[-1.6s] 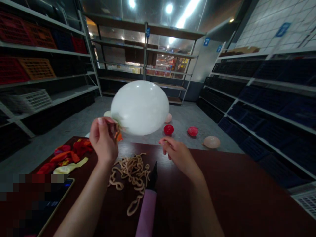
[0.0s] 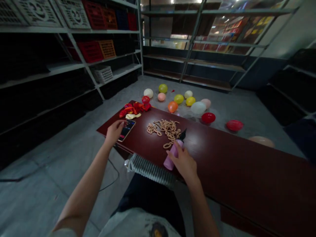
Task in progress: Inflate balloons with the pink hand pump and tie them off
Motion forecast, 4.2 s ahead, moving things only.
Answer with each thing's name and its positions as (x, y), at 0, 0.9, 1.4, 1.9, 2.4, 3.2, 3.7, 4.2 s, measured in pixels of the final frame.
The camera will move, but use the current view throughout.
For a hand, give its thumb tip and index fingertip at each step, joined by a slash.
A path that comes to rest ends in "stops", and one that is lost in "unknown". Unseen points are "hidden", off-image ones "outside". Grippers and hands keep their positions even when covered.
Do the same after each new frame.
pink hand pump: (174, 153) (165, 144) (172, 125) (180, 128) (181, 130) (183, 130) (183, 129) (186, 127)
red printed balloon: hidden (118, 113) (157, 113) (180, 120) (184, 120) (183, 121) (177, 123) (179, 121)
left hand: (123, 123)/(126, 122) (116, 112)/(118, 113) (153, 106)/(156, 111) (180, 121)/(179, 118) (178, 120)/(180, 118) (181, 127)/(181, 116) (178, 121)/(174, 130) (180, 122)/(178, 123)
right hand: (169, 151)/(175, 142) (167, 147)/(169, 134) (172, 129)/(169, 123) (178, 128)/(180, 124) (182, 126)/(182, 126) (183, 126)/(182, 124) (180, 128)/(177, 127) (179, 130)/(178, 126)

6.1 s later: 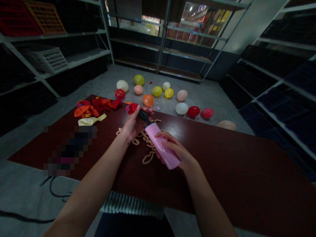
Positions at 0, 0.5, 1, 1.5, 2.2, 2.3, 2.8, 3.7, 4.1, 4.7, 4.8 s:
pink hand pump: (159, 142) (159, 143) (149, 140) (152, 133) (161, 132) (158, 133) (150, 133) (166, 130) (164, 133) (152, 133) (152, 131)
red printed balloon: (131, 108) (136, 111) (122, 117) (106, 116) (89, 113) (92, 111) (107, 107) (82, 112) (87, 111) (105, 112) (102, 109)
left hand: (140, 105)/(145, 109) (135, 105)/(144, 106) (131, 105)/(138, 110) (116, 106)/(122, 106) (107, 107)/(108, 117) (112, 107)/(111, 118) (128, 107)/(128, 120) (108, 107)/(108, 117) (111, 108)/(111, 118) (126, 110)/(126, 121) (125, 109)/(125, 120)
right hand: (161, 143)/(155, 137) (159, 146)/(153, 140) (151, 154)/(152, 127) (161, 140)/(161, 121) (170, 139)/(173, 131) (168, 139)/(170, 132) (158, 141)/(162, 133) (177, 134)/(179, 128) (174, 137)/(176, 131) (160, 138)/(164, 132) (160, 136)/(164, 131)

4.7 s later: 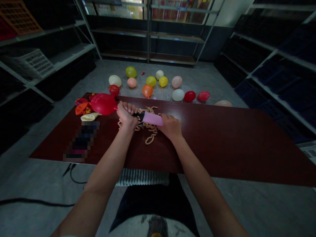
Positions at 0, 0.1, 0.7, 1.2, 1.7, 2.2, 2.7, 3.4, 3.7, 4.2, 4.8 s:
pink hand pump: (150, 118) (150, 117) (162, 114) (161, 116) (149, 119) (149, 116) (164, 115) (150, 118) (150, 115) (165, 112) (156, 116)
red printed balloon: (104, 104) (101, 102) (89, 105) (88, 107) (101, 102) (97, 106) (89, 108) (104, 103) (94, 103) (84, 107) (93, 105)
left hand: (123, 100)/(124, 110) (121, 100)/(123, 109) (111, 99)/(112, 107) (107, 101)/(110, 109) (121, 100)/(124, 111) (115, 100)/(118, 109) (106, 100)/(109, 108) (121, 100)/(124, 110) (115, 98)/(119, 109) (105, 100)/(108, 107) (112, 100)/(116, 110)
right hand: (158, 122)/(161, 116) (158, 120)/(161, 116) (173, 116)/(174, 110) (171, 120)/(172, 114) (158, 124)/(161, 118) (160, 119)/(161, 115) (176, 118)/(176, 111) (159, 122)/(161, 117) (161, 117)/(162, 113) (178, 114)/(179, 108) (168, 119)/(168, 114)

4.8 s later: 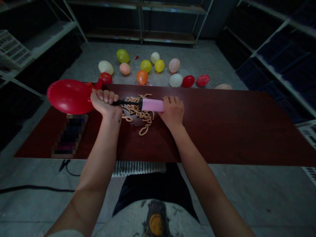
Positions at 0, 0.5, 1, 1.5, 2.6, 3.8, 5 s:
pink hand pump: (149, 105) (142, 107) (146, 104) (153, 103) (142, 106) (142, 111) (150, 107)
red printed balloon: (71, 97) (75, 94) (55, 95) (64, 100) (71, 96) (79, 93) (65, 99)
left hand: (96, 89)/(101, 101) (104, 87)/(109, 100) (91, 86)/(98, 99) (87, 90)/(92, 99) (99, 88)/(105, 99) (105, 88)/(110, 100) (89, 89)/(94, 99)
right hand: (162, 107)/(163, 102) (154, 111)/(155, 106) (160, 105)/(161, 100) (167, 105)/(167, 99) (155, 108)/(156, 104) (150, 118)/(153, 110) (161, 111)/(163, 106)

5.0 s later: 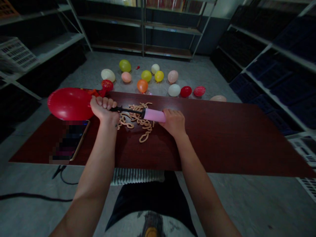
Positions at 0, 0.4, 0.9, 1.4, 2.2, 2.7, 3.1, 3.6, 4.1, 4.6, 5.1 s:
pink hand pump: (151, 115) (144, 118) (143, 116) (142, 120) (157, 113) (154, 117) (133, 126) (140, 122) (150, 115) (156, 114) (142, 118)
red printed balloon: (71, 105) (80, 99) (83, 106) (11, 106) (73, 57) (68, 85) (36, 121) outside outside (48, 5) (53, 89)
left hand: (95, 96)/(99, 105) (106, 94)/(111, 107) (108, 95)/(112, 107) (73, 95)/(78, 108) (122, 76)/(130, 91) (116, 86)/(127, 105) (85, 104)/(92, 118) (15, 85)/(39, 108) (82, 49)/(99, 76) (126, 63)/(136, 91) (106, 88)/(110, 101)
right hand: (161, 119)/(162, 114) (150, 123)/(155, 114) (150, 121)/(154, 116) (148, 125)/(152, 118) (156, 118)/(161, 114) (155, 122)/(158, 114) (142, 130)/(146, 121) (147, 125)/(151, 117) (150, 122)/(155, 114) (153, 120)/(158, 114) (146, 126)/(152, 119)

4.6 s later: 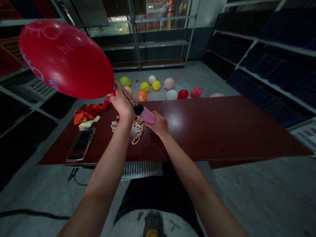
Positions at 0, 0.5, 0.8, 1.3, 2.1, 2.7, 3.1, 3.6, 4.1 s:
pink hand pump: (146, 114) (136, 120) (141, 126) (155, 129) (166, 123) (154, 128) (153, 129) (158, 125) (161, 123)
red printed balloon: (68, 60) (70, 104) (76, 111) (45, 108) (112, 95) (89, 108) (64, 116) (75, 98) (98, 96)
left hand: (114, 80)/(124, 97) (105, 99)/(108, 108) (103, 104)/(104, 111) (87, 104)/(92, 115) (140, 96)/(145, 108) (118, 108)/(123, 118) (95, 105)/(105, 116) (105, 92)/(118, 107) (124, 93)/(136, 108)
right hand: (146, 121)/(151, 115) (141, 126)/(146, 120) (149, 133)/(152, 125) (165, 133)/(168, 125) (168, 131)/(172, 124) (162, 133)/(165, 126) (162, 134)/(165, 127) (164, 132)/(167, 124) (164, 130)/(168, 123)

